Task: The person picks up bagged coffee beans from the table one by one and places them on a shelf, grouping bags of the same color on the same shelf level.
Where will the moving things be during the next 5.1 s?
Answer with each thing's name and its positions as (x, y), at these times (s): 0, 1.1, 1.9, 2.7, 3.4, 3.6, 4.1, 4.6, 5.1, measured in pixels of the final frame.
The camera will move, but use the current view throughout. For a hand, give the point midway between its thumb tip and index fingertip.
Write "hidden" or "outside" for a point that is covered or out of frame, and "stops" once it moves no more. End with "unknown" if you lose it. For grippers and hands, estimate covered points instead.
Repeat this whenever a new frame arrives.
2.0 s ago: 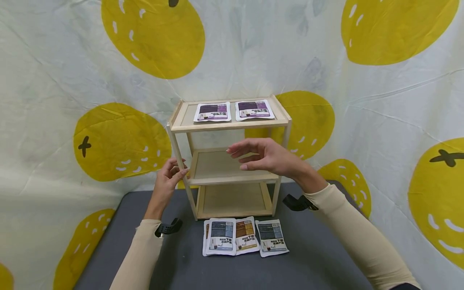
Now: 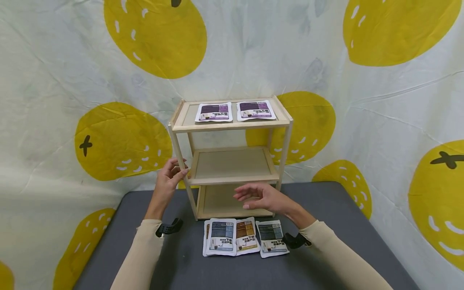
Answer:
right hand: (245, 201) (234, 216) (232, 226) (226, 233) (226, 235) (226, 235) (225, 236) (228, 233) (230, 226)

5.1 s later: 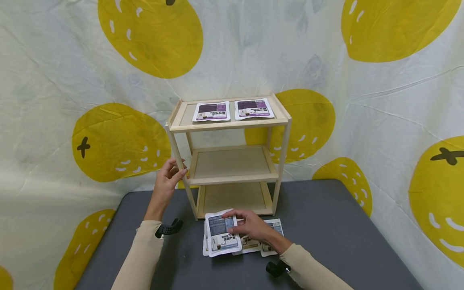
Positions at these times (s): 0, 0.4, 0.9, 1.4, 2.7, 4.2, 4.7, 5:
blue and white coffee bag: (223, 233) (223, 228) (225, 221) (226, 215) (233, 196) (235, 166) (237, 162) (240, 159)
right hand: (230, 226) (231, 220) (234, 213) (236, 208) (245, 187) (249, 158) (251, 153) (253, 149)

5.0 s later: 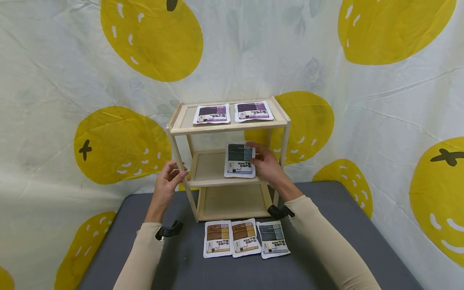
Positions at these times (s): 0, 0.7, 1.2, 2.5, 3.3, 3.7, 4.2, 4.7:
right hand: (253, 151) (259, 149) (259, 151) (249, 166) (249, 186) (252, 197) (259, 208) (265, 218)

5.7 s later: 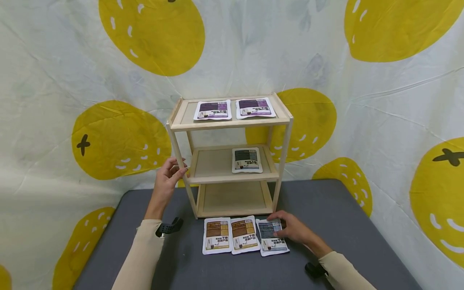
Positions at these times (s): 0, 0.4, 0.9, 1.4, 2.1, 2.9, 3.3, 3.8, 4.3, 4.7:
blue and white coffee bag: (272, 237) (272, 237) (272, 236) (271, 231) (264, 220) (254, 208) (247, 201) (241, 189) (235, 182) (230, 177)
right hand: (275, 228) (274, 230) (276, 231) (275, 224) (271, 214) (263, 202) (257, 194) (252, 183) (246, 175) (242, 171)

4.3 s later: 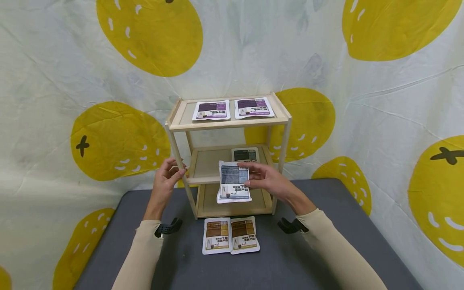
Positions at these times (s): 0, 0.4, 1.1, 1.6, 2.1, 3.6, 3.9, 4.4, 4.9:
blue and white coffee bag: (234, 182) (230, 177) (222, 171) (218, 166) (216, 160) stops
right hand: (245, 175) (241, 171) (233, 163) (229, 158) (227, 152) (227, 158) (227, 169) (232, 190) (239, 202)

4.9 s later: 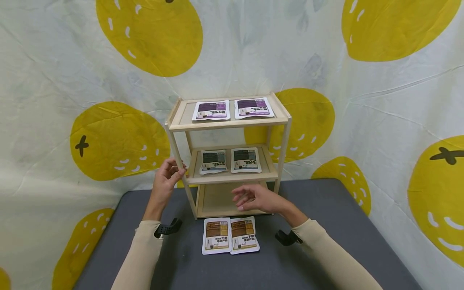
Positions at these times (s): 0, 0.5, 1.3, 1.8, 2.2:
right hand: (239, 202) (243, 210) (251, 222) (251, 227) (250, 230)

